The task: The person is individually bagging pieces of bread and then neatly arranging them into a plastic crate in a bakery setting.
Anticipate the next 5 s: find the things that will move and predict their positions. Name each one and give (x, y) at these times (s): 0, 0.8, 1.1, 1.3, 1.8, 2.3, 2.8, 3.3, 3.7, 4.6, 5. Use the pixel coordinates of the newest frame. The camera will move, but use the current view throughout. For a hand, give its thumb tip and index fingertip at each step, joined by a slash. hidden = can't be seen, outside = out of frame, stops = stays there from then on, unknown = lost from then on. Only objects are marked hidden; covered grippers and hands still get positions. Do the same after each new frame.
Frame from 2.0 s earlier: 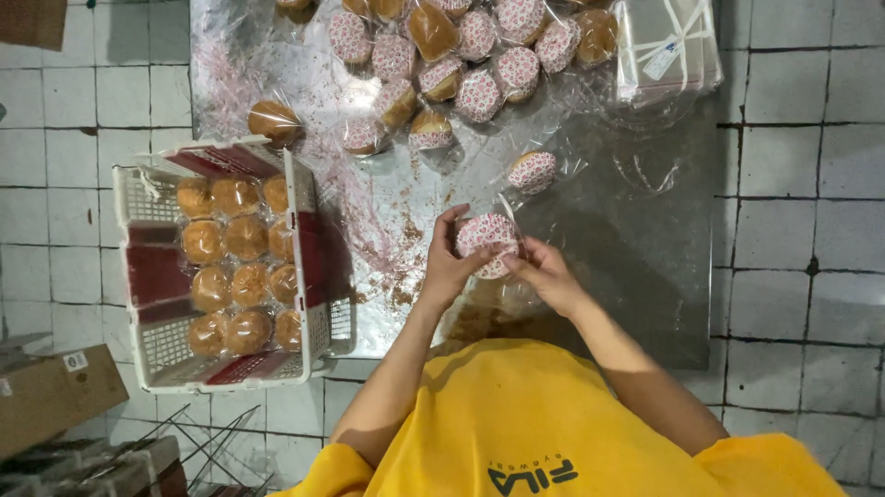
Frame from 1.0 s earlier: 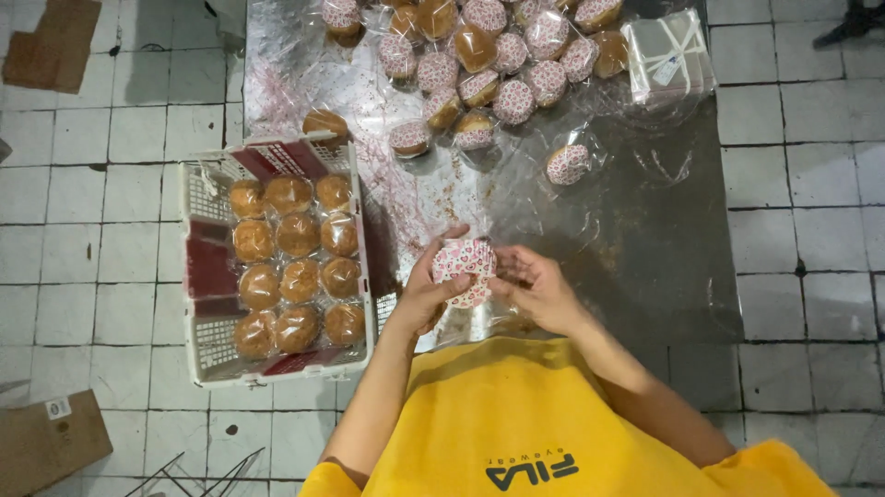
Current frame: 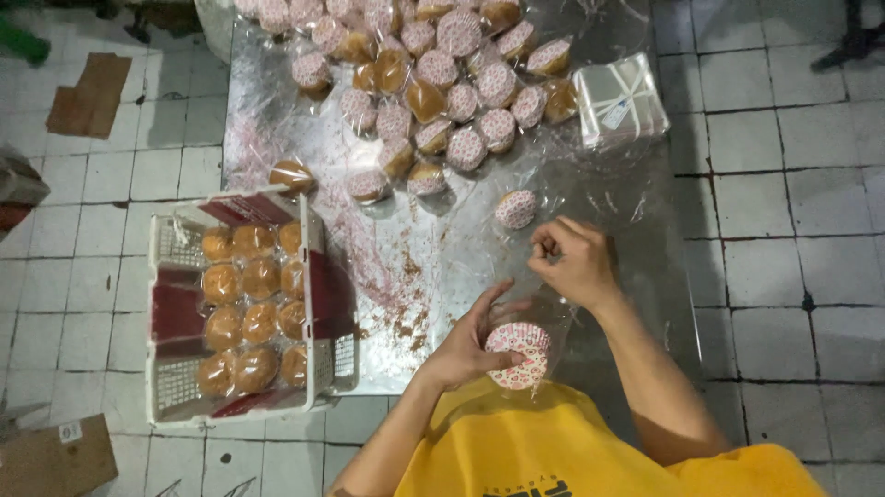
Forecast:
bagged bun in patterned paper cup: (519, 355) (521, 293) (446, 291) (403, 287) (270, 402) (231, 365) (181, 235) (200, 233) stops
bagged bun in patterned paper cup: (368, 186) (368, 186) (368, 186) (368, 186) (368, 186) (368, 186) (365, 181) (372, 196) (335, 289) (461, 307) (491, 302)
left hand: (524, 367)/(509, 280) (520, 307)/(507, 230) (443, 286)/(425, 241) (417, 299)/(373, 257) (222, 348)/(238, 343) (185, 363)/(211, 359) (210, 247)/(181, 222) (271, 254)/(251, 229) (254, 283)/(310, 267) (431, 349)/(415, 302) (490, 339)/(463, 285)
right hand: (533, 253)/(531, 248) (614, 198)/(611, 191) (590, 258)/(593, 246) (437, 325)/(441, 270) (266, 362)/(278, 348) (251, 356)/(263, 345) (329, 224)/(331, 201) (334, 203)/(345, 174) (287, 319)/(263, 291) (440, 338)/(458, 289) (498, 324)/(500, 286)

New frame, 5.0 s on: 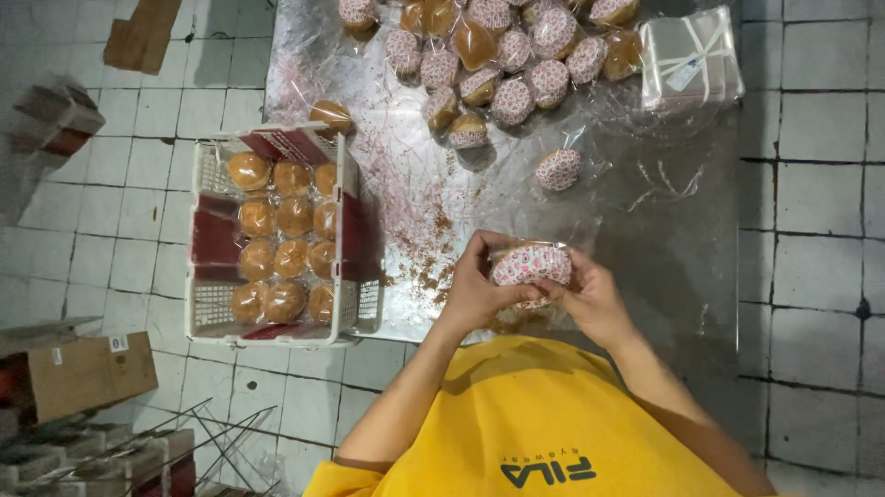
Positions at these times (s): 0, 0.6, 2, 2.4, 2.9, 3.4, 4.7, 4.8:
bagged bun in patterned paper cup: (531, 266) (556, 280) (383, 278) (475, 250) (518, 303) (525, 269) (273, 169) (273, 169)
bagged bun in patterned paper cup: (557, 170) (557, 170) (557, 170) (557, 170) (557, 170) (557, 170) (422, 229) (413, 216)
left hand: (533, 298)/(509, 243) (559, 291)/(533, 201) (382, 268)/(396, 229) (457, 284)/(443, 206) (499, 233)/(514, 244) (501, 263)/(487, 274) (370, 225)/(372, 195) (375, 221)/(364, 193)
right hand: (541, 287)/(546, 248) (546, 205)/(551, 201) (549, 235)/(558, 224) (466, 267)/(490, 237) (562, 257)/(569, 257) (536, 275)/(540, 272) (411, 210)/(422, 211) (391, 201)/(404, 196)

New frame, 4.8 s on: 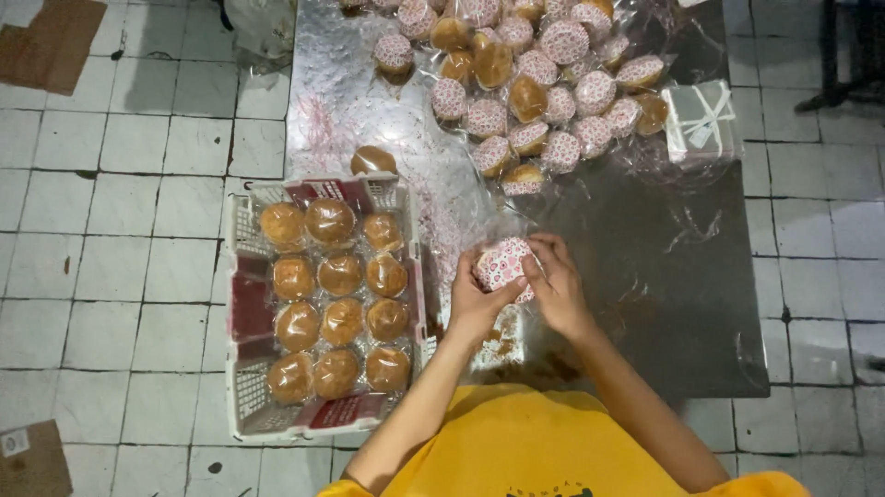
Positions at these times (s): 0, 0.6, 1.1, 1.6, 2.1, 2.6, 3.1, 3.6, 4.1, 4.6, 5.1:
bagged bun in patterned paper cup: (506, 268) (612, 337) (691, 351) (660, 328) (637, 323) (653, 349) (601, 323) (627, 326) (542, 287) (440, 235) (375, 218)
left hand: (521, 282)/(486, 250) (633, 364)/(596, 306) (713, 390)/(696, 320) (683, 330)/(662, 268) (669, 339)/(641, 275) (687, 371)/(645, 277) (629, 319)/(596, 278) (624, 280)/(615, 269) (520, 297)/(514, 296) (401, 251)/(396, 230) (348, 246)/(329, 202)
right hand: (528, 260)/(524, 251) (659, 324)/(641, 303) (739, 372)/(706, 345) (717, 362)/(684, 286) (731, 292)/(717, 285) (662, 266)/(665, 272) (712, 301)/(699, 290) (642, 319)/(627, 288) (570, 287)/(575, 288) (453, 231)/(444, 203) (406, 206)/(409, 192)

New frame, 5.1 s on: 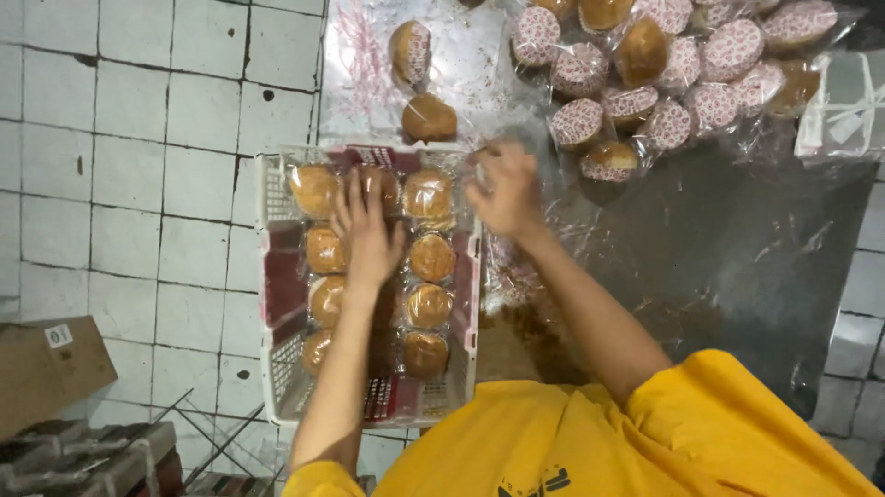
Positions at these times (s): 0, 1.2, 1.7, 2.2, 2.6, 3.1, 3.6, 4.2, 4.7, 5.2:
bagged bun in patterned paper cup: (608, 162) (713, 346) (758, 401) (676, 375) (735, 351) (681, 334) (600, 279) (330, 254) (329, 264) (329, 264)
bagged bun in patterned paper cup: (577, 124) (577, 124) (577, 124) (577, 124) (577, 124) (577, 124) (577, 124) (578, 170) (617, 332) (788, 429)
left hand: (401, 227)/(384, 174) (795, 389)/(772, 337) (867, 487)/(840, 373) (733, 409)/(699, 345) (821, 422)/(747, 331) (684, 298)/(685, 299) (594, 282)/(582, 277) (350, 283)/(331, 254) (625, 350)/(597, 278) (799, 457)/(794, 372)
right hand: (473, 186)/(479, 170) outside (816, 363)/(842, 362) (797, 355)/(802, 324) (753, 381)/(760, 342) (738, 296)/(748, 296) (632, 290)/(626, 280) (565, 188)/(583, 152) (657, 351)/(708, 292) outside

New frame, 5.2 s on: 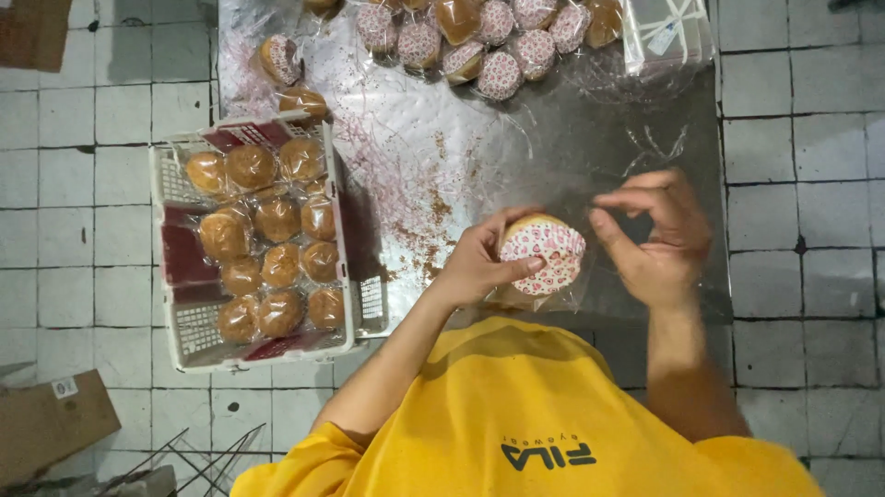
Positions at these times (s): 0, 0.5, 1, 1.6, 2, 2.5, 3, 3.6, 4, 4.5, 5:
bagged bun in patterned paper cup: (541, 255) (605, 267) (535, 242) (563, 241) (510, 197) (363, 193) (263, 211) stops
bagged bun in patterned paper cup: (463, 62) (463, 62) (463, 62) (463, 62) (463, 62) (463, 67) (471, 111) (438, 238) (496, 256) (590, 242) (522, 205)
left hand: (541, 270)/(535, 205) (625, 272)/(610, 187) (545, 222)/(526, 193) (534, 176)/(538, 177) (494, 190)/(492, 194) (380, 183)/(355, 174) (258, 246)/(261, 186) (433, 251)/(426, 194) (501, 266)/(491, 210) (593, 253)/(568, 166) (536, 198)/(508, 166)
right hand: (580, 215)/(594, 196) (598, 181)/(608, 182) (657, 216)/(645, 213) (577, 225)/(568, 193) (541, 191)/(551, 191) (466, 104)/(459, 69) (471, 118)/(482, 99) (451, 256)/(466, 212) (566, 199)/(575, 191) (578, 164)/(584, 160) (640, 206)/(628, 177)

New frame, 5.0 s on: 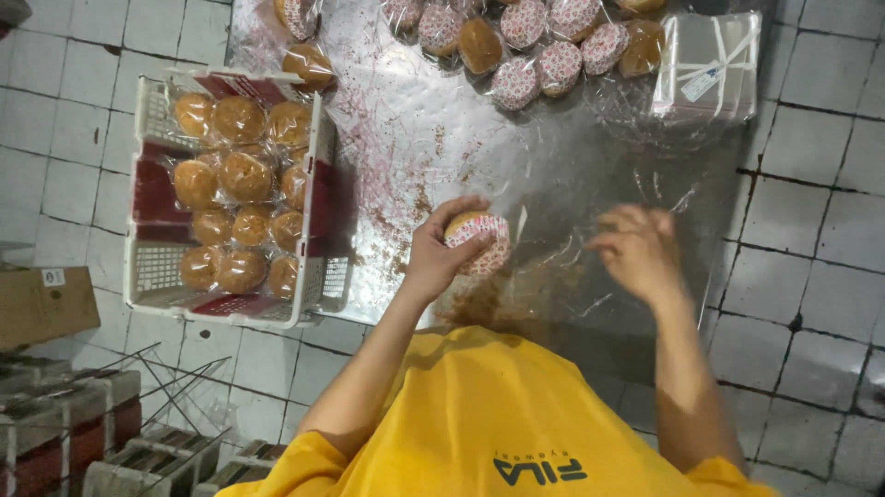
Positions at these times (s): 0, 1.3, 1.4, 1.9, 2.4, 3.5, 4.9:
bagged bun in patterned paper cup: (477, 242) (479, 215) (459, 192) (280, 159) (278, 168) stops
bagged bun in patterned paper cup: (514, 83) (514, 83) (514, 83) (485, 136) (375, 257) (454, 270) (420, 276)
left hand: (493, 238)/(477, 196) (468, 196)/(470, 208) (448, 182)/(443, 191) (301, 213)/(299, 157) (377, 268)/(382, 211) (447, 287)/(440, 232) (422, 289)/(411, 212)
right hand: (613, 264)/(610, 230) (499, 225)/(506, 230) (488, 201)/(493, 202) (485, 163)/(494, 113) (378, 289)/(420, 208) (468, 309)/(492, 228) (555, 259)/(557, 243)

